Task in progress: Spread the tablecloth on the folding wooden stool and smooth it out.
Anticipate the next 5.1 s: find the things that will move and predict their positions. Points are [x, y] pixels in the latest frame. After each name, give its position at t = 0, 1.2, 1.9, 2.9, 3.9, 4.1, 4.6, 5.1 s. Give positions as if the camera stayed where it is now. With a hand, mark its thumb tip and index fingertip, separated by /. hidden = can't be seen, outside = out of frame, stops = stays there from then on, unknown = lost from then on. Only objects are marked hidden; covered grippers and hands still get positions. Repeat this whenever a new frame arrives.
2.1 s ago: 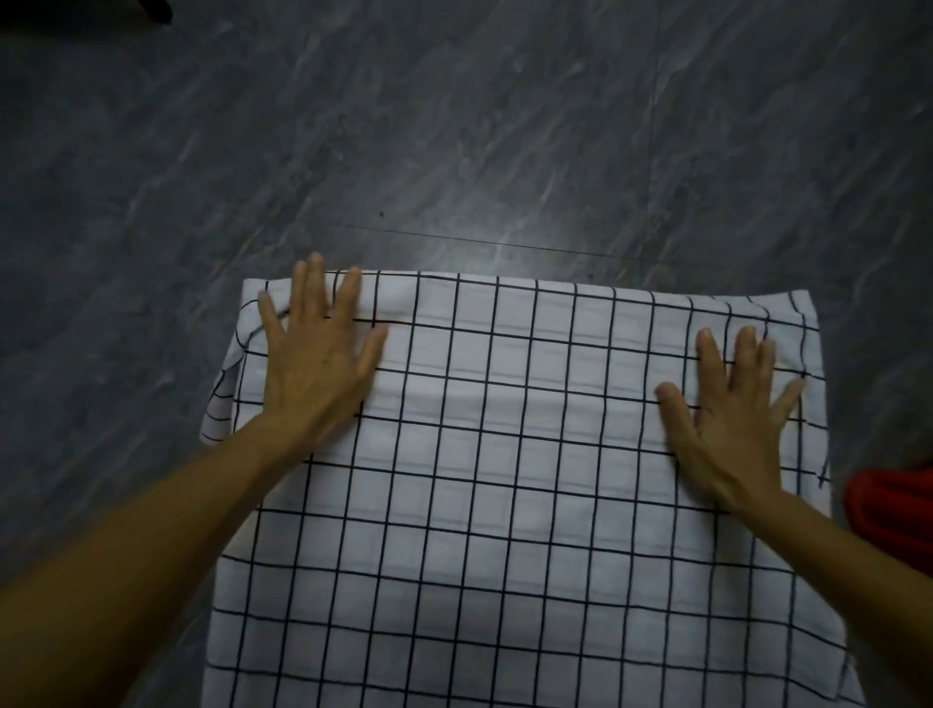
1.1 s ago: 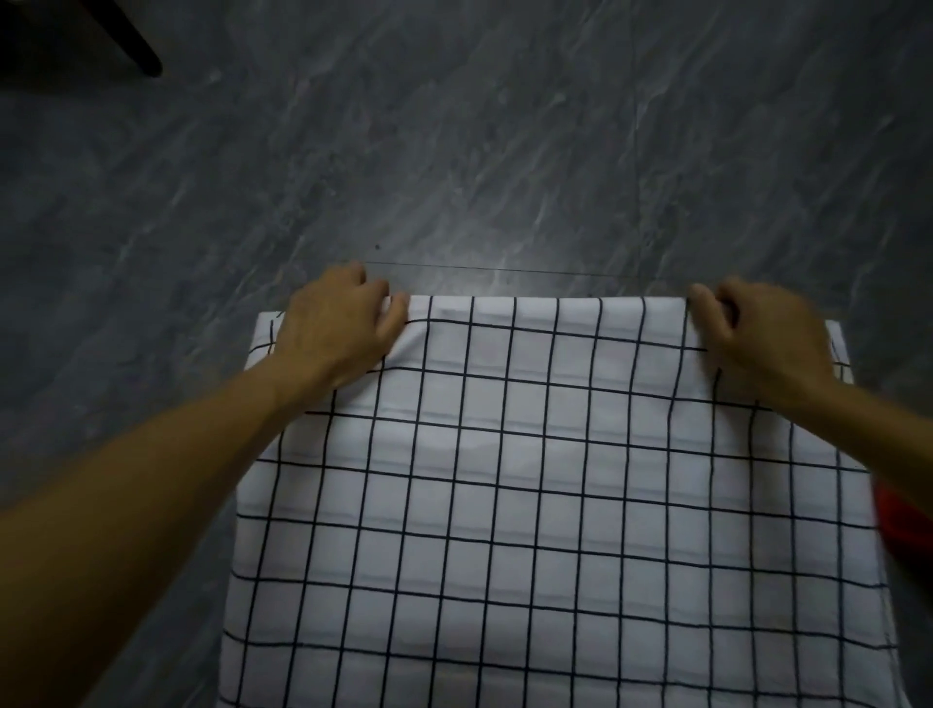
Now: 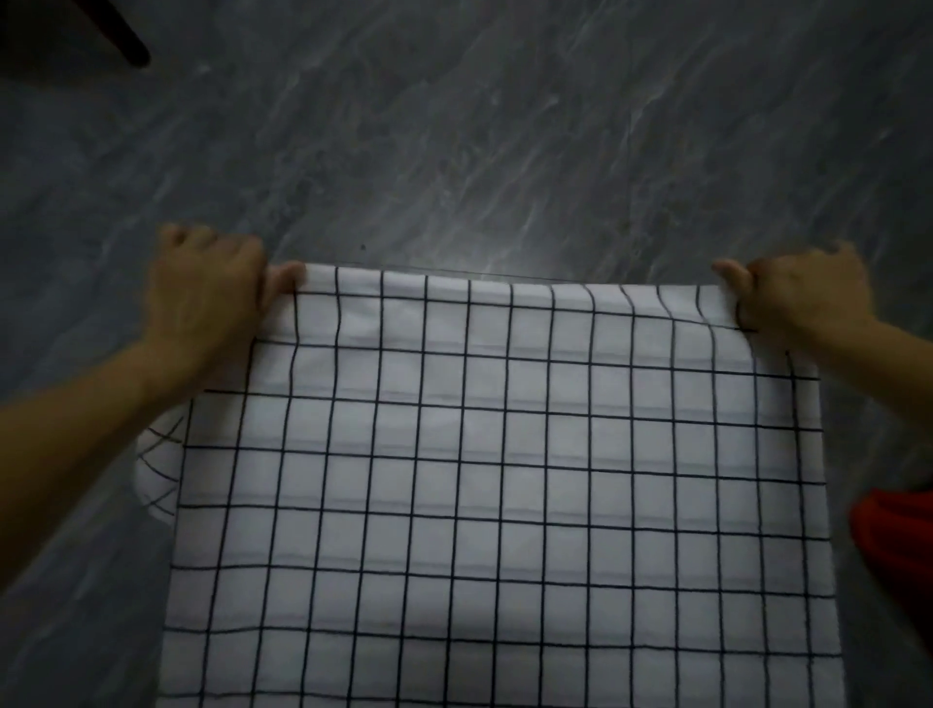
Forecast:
white grid-patterned tablecloth: [499, 540] [465, 557] [421, 590] [463, 621] [492, 596] stops
left hand: [294, 261]/[245, 283] [237, 342]/[258, 285] [200, 339]/[166, 340] [264, 373]/[255, 309] [424, 376]/[393, 319] [369, 373]/[324, 322] [363, 494]/[337, 427] [450, 605]/[442, 530]
right hand: [715, 259]/[764, 307] [281, 302]/[293, 249] [275, 301]/[276, 279] [282, 345]/[328, 306] [532, 386]/[552, 330] [668, 389]/[694, 337] [497, 515]/[499, 455] [465, 591]/[472, 525]

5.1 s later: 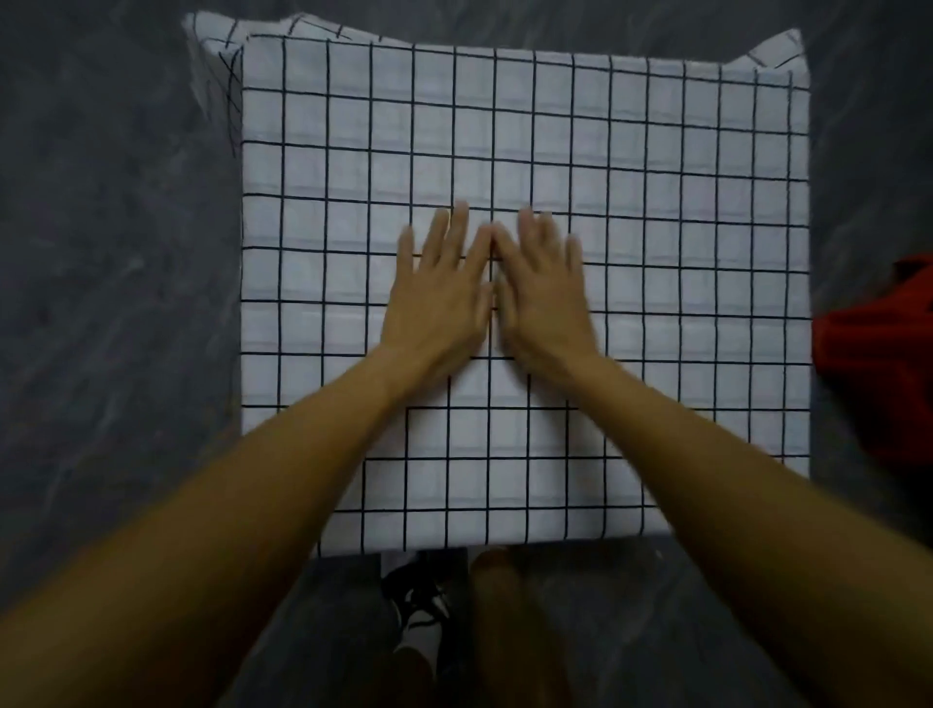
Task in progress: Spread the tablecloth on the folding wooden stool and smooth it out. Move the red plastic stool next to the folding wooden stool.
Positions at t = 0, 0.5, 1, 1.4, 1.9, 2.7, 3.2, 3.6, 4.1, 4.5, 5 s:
left hand: [492, 279]/[481, 220] [434, 320]/[416, 254] [361, 389]/[328, 331] [518, 472]/[501, 409] [394, 467]/[351, 399] [398, 497]/[371, 428] [442, 539]/[395, 452] unknown
right hand: [504, 274]/[507, 220] [661, 307]/[692, 256] [683, 409]/[709, 359] [522, 448]/[526, 394] [674, 463]/[701, 408] [685, 489]/[712, 435] [802, 529]/[863, 458] unknown

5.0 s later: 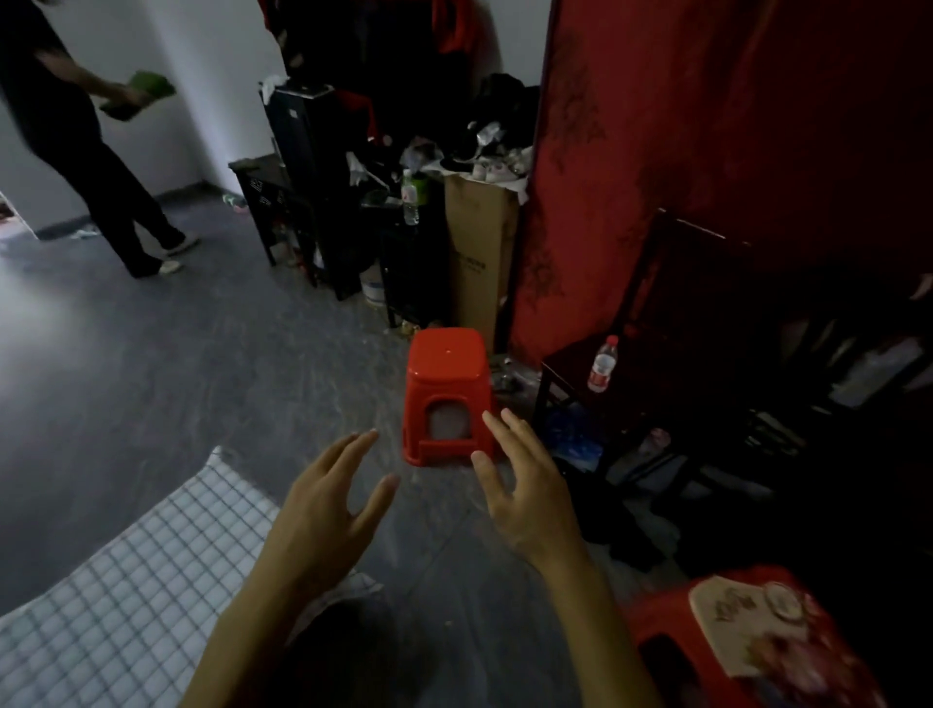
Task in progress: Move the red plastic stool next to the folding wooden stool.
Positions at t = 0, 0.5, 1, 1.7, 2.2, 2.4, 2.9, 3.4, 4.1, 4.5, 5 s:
plain red plastic stool: [448, 387] [448, 387] [448, 387] [448, 387] [448, 387] [448, 387] [456, 387] [455, 385] [405, 362] [348, 357] [275, 361]
left hand: [396, 479]/[378, 424] [465, 397]/[444, 363] [431, 301]/[422, 284] [414, 279]/[402, 269] [428, 304]/[416, 297] [429, 324]/[418, 317] [441, 351]/[428, 336] [434, 359]/[423, 336] [382, 346]/[359, 324] [322, 349]/[291, 331] [257, 353]/[215, 344]
right hand: [477, 451]/[485, 409] [505, 393]/[509, 363] [467, 292]/[477, 271] [447, 289]/[457, 273] [446, 311]/[457, 299] [447, 329]/[462, 316] [452, 354]/[472, 335] [447, 355]/[466, 331] [395, 337]/[404, 309] [333, 335]/[336, 307] [262, 337]/[255, 313]

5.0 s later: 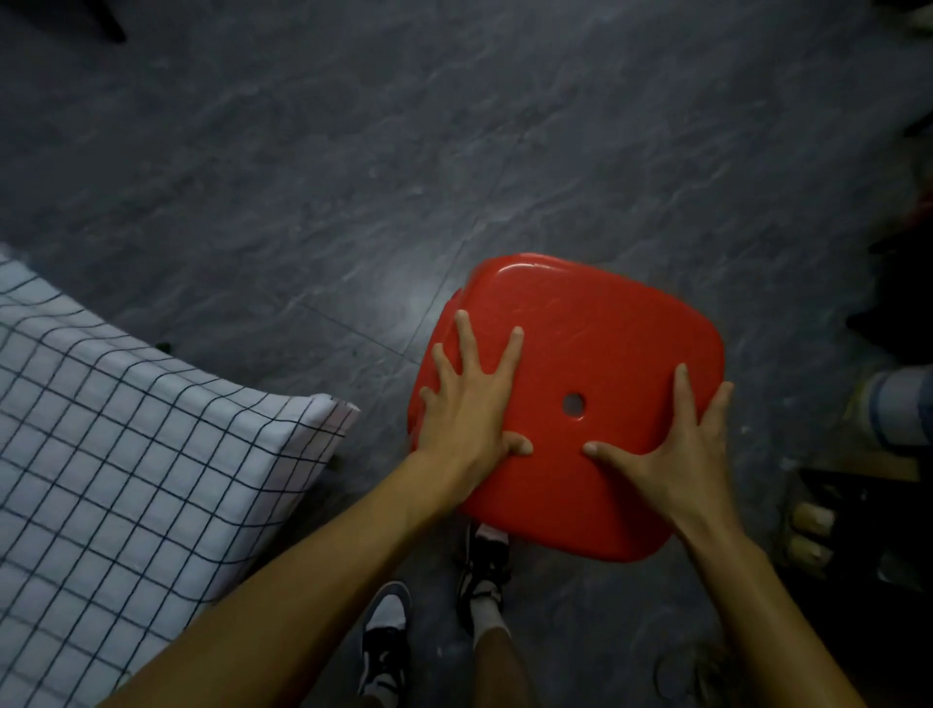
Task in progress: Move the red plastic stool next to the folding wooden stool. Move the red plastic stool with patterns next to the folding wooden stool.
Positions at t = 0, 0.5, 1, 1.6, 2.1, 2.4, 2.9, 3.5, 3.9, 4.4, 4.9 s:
plain red plastic stool: [573, 404] [502, 282] [361, 215] [319, 188] [312, 192] [297, 189] stops
left hand: [529, 445]/[516, 321] [460, 311]/[395, 201] [295, 225]/[207, 144] [264, 188]/[189, 138] [256, 171]/[175, 137] [252, 171]/[166, 156] [268, 185]/[184, 169] [161, 160]/[115, 167] outside unknown
right hand: [584, 447]/[686, 359] [504, 284]/[554, 171] [322, 191]/[345, 89] [282, 157]/[295, 82] [275, 145]/[289, 75] [264, 134]/[257, 61] [268, 127]/[251, 71] [192, 103]/[187, 74] outside unknown

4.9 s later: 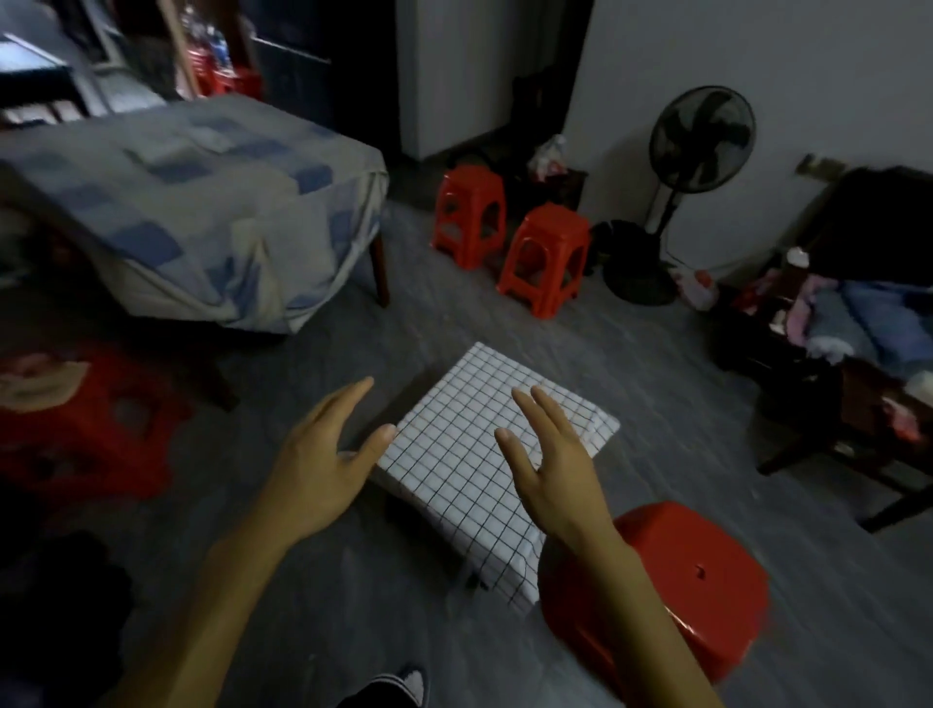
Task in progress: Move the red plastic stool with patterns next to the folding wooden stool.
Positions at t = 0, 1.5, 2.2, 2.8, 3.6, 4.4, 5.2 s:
left hand: [392, 430]/[373, 377] outside outside outside outside outside [6, 388]/outside
right hand: [501, 429]/[516, 386] outside outside outside outside [25, 364]/[62, 340] [34, 384]/[64, 351]

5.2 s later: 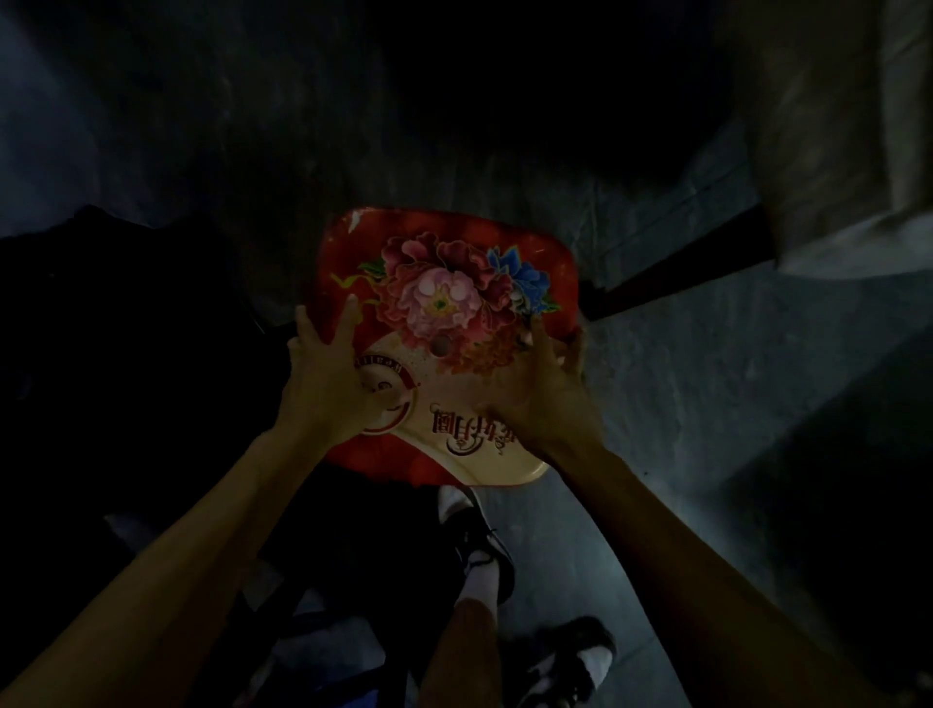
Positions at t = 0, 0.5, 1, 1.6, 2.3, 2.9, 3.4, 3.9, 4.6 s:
red stool with floral pattern: [442, 346] [539, 418] [730, 534] [849, 683] outside outside outside outside outside
left hand: [408, 389]/[348, 290] [562, 497]/[514, 360] [823, 659]/[830, 516] outside outside outside outside outside outside
right hand: [474, 402]/[530, 308] [640, 519]/[722, 430] outside outside outside outside outside outside outside

